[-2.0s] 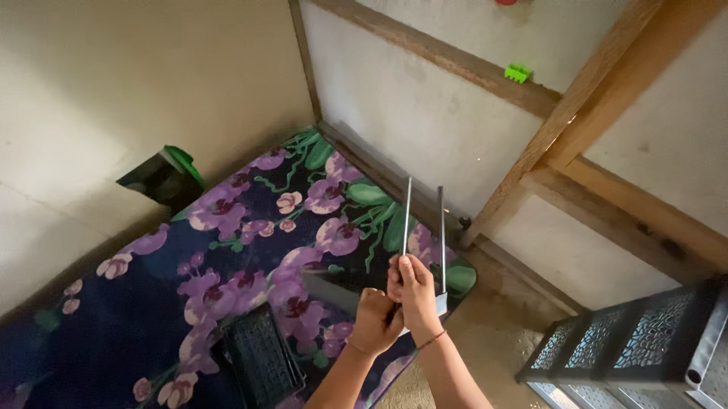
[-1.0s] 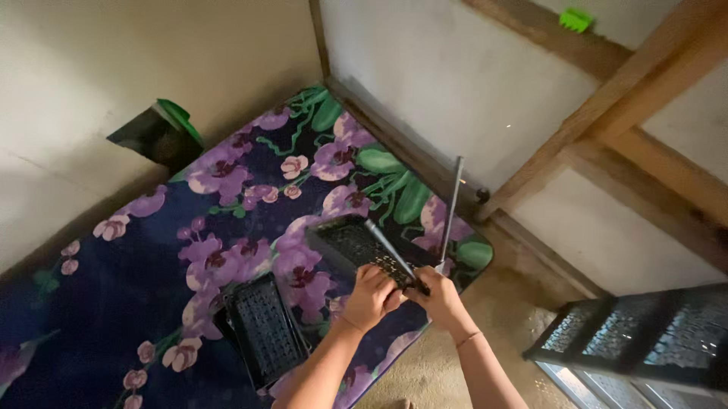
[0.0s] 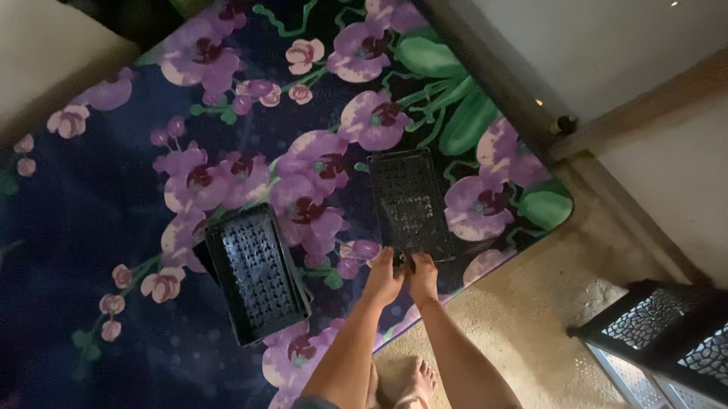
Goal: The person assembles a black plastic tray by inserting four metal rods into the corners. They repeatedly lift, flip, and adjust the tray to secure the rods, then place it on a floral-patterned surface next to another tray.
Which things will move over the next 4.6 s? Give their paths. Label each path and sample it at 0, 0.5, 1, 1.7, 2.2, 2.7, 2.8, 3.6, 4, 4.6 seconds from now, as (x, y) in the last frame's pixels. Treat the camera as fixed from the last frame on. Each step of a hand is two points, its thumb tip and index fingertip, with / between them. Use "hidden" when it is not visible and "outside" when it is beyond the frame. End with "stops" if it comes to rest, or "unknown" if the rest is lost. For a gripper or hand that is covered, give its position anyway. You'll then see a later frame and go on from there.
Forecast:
black perforated plastic tray: (409, 206) (401, 214) (401, 214) (401, 214) (414, 217) (419, 240) (416, 256) (437, 365) outside outside
dark metal rod: (389, 231) (355, 227) (295, 260) (293, 276) stops
dark metal rod: (480, 243) (468, 262) (468, 262) (468, 262) (474, 276) (503, 312) (513, 324) hidden hidden hidden
left hand: (402, 268)/(391, 246) (371, 261)/(371, 249) (312, 287)/(314, 279) (313, 286)/(320, 280) (395, 270)/(400, 263) (425, 295)/(416, 262) (429, 300)/(424, 266) (497, 375)/(492, 359) outside outside
right hand: (407, 260)/(411, 254) (375, 262)/(373, 254) (320, 281)/(318, 271) (336, 286)/(335, 275) (445, 266)/(460, 259) (448, 253)/(454, 255) (447, 257)/(457, 260) (520, 345)/(505, 320) (585, 397)/(568, 362) outside

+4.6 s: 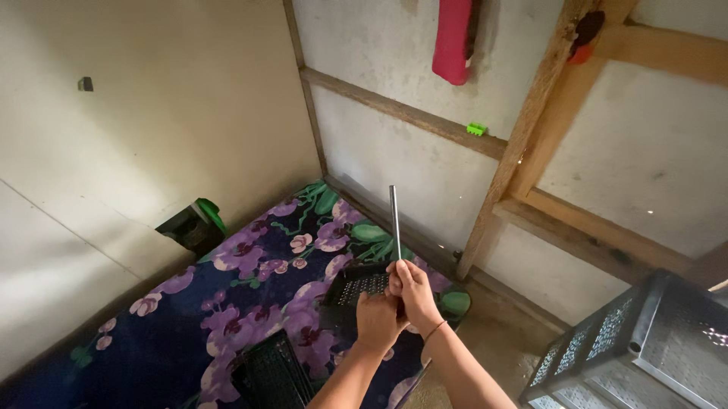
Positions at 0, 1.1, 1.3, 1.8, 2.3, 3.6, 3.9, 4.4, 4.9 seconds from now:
black perforated plastic tray: (358, 294) (361, 292) (364, 300) (369, 282) (367, 277) (357, 318) stops
dark metal rod: (396, 241) (411, 238) (409, 237) (430, 226) (413, 257) (379, 317) (377, 315) (311, 342) (295, 359)
left hand: (409, 309)/(398, 311) (409, 305)/(403, 309) (418, 312)/(407, 313) (412, 307)/(398, 315) (410, 321)/(394, 322) (376, 373)/(371, 361) (374, 373)/(369, 366) (321, 375)/(322, 372) (299, 389)/(306, 388)
right hand: (399, 261)/(391, 271) (404, 256)/(399, 260) (409, 251)/(399, 260) (425, 240)/(417, 250) (398, 286)/(417, 282) (391, 347)/(394, 337) (388, 343)/(392, 336) (326, 374)/(328, 370) (311, 392)/(314, 393)

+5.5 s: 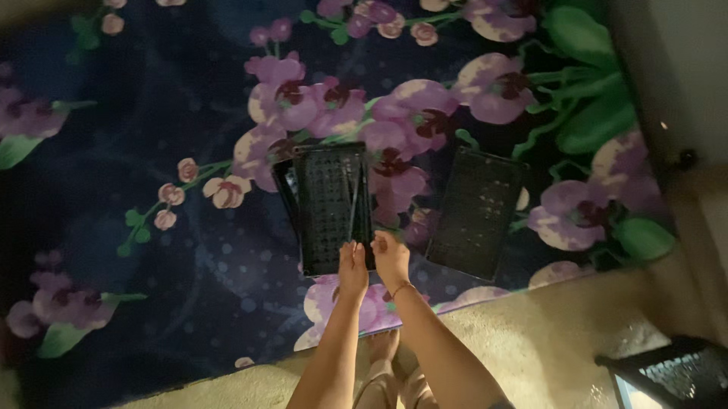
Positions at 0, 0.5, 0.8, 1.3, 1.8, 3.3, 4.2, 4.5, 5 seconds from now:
black perforated plastic tray: (477, 214) (483, 211) (477, 210) (479, 191) (355, 193) (346, 191) (380, 223) (469, 287) (600, 368)
left hand: (359, 248)/(353, 242) (431, 249)/(419, 234) (435, 251)/(418, 240) (429, 246)/(412, 223) (342, 258)/(318, 242) (326, 239)/(312, 229) (347, 259)/(340, 248) (404, 307)/(388, 284) outside/(537, 387)
right hand: (376, 243)/(378, 234) (481, 263)/(498, 255) (476, 266)/(492, 261) (473, 262)/(480, 253) (396, 246)/(402, 234) (385, 235)/(396, 223) (438, 277)/(452, 257) (439, 310)/(473, 285) (638, 321)/(609, 311)

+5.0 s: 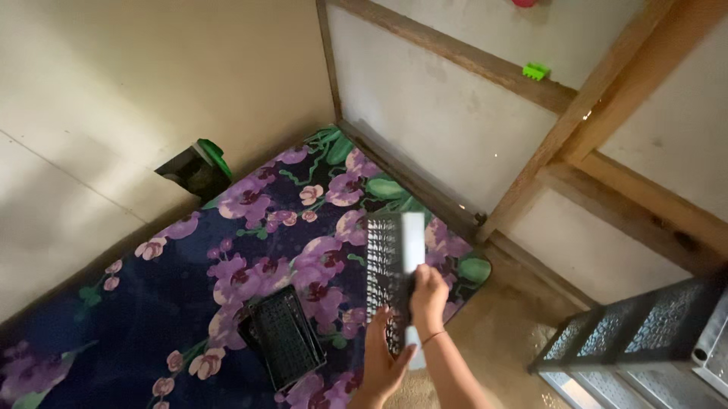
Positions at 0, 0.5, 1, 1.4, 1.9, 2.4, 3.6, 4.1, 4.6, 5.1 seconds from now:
black perforated plastic tray: (394, 282) (405, 285) (401, 272) (384, 278) (378, 274) (380, 289) (387, 290) stops
dark metal rod: (298, 304) (298, 304) (298, 304) (298, 304) (298, 304) (298, 304) (298, 304) (294, 306) (318, 278) (352, 291)
left hand: (408, 343)/(385, 313) (376, 300)/(380, 293) (341, 301)/(345, 298) (329, 310)/(332, 303) (338, 306)/(331, 296) (342, 319)/(337, 312) (317, 353)/(315, 350) (312, 361)/(315, 354) (310, 357)/(312, 357) (317, 349)/(316, 345)
right hand: (422, 267)/(417, 272) (427, 271)/(432, 284) (383, 319)/(381, 313) (436, 285)/(451, 282) (429, 281)/(435, 279) (426, 302)/(429, 290) (326, 338)/(324, 333) (313, 352)/(310, 346) (335, 310)/(338, 312) (371, 326)/(372, 316)

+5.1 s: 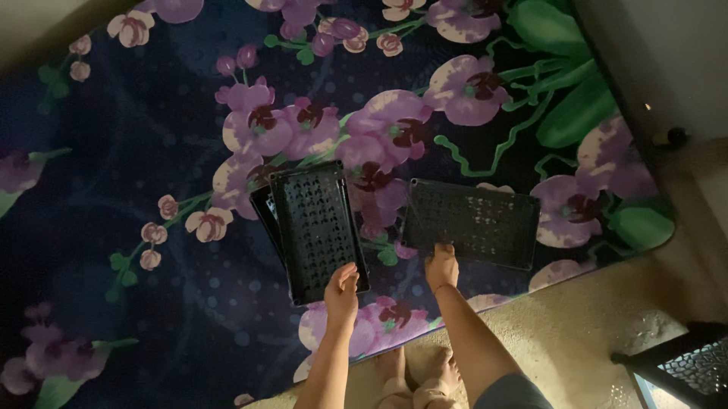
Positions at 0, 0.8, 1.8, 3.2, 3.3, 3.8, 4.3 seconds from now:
black perforated plastic tray: (470, 224) (479, 216) (557, 291) (536, 256) (557, 261) (539, 258) (604, 257)
dark metal rod: (428, 225) (435, 271) hidden hidden hidden hidden hidden
left hand: (354, 274)/(352, 264) (398, 236)/(402, 233) (457, 356)/(459, 328) (509, 384)/(470, 340) (519, 400)/(476, 348) (493, 391)/(462, 349) (352, 337)/(445, 278)
right hand: (429, 256)/(435, 243) (446, 270)/(447, 260) outside outside outside outside outside

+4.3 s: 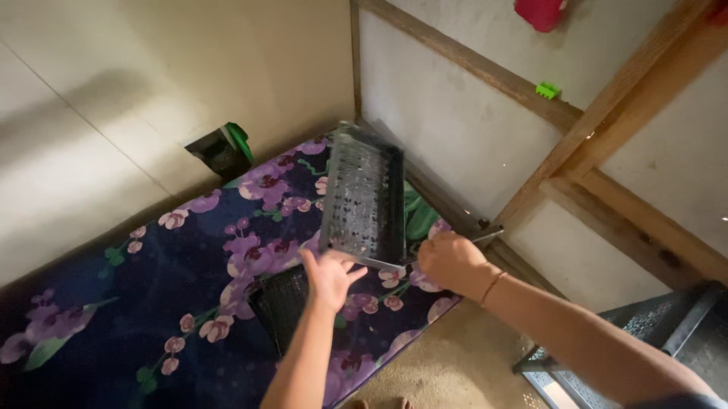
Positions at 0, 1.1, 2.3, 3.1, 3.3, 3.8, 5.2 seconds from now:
black perforated plastic tray: (364, 199) (343, 244) (367, 306) (372, 306) (369, 302) (367, 298) (378, 215)
dark metal rod: (309, 288) (309, 288) (309, 288) (315, 292) (311, 283) (314, 277) (449, 302)
dark metal rod: (457, 244) (435, 240) (436, 319) (440, 320) (438, 317) (434, 313) (475, 259)
left hand: (309, 250)/(342, 238) (352, 281)/(349, 272) (364, 333)/(354, 333) (369, 332)/(351, 331) (367, 331)/(352, 330) (360, 327)/(351, 326) (379, 256)/(369, 241)
right hand: (434, 264)/(435, 260) (381, 288)/(390, 290) (316, 320)/(314, 322) (321, 335)/(322, 335) (315, 329)/(318, 329) (304, 326)/(303, 325) (411, 298)/(409, 295)

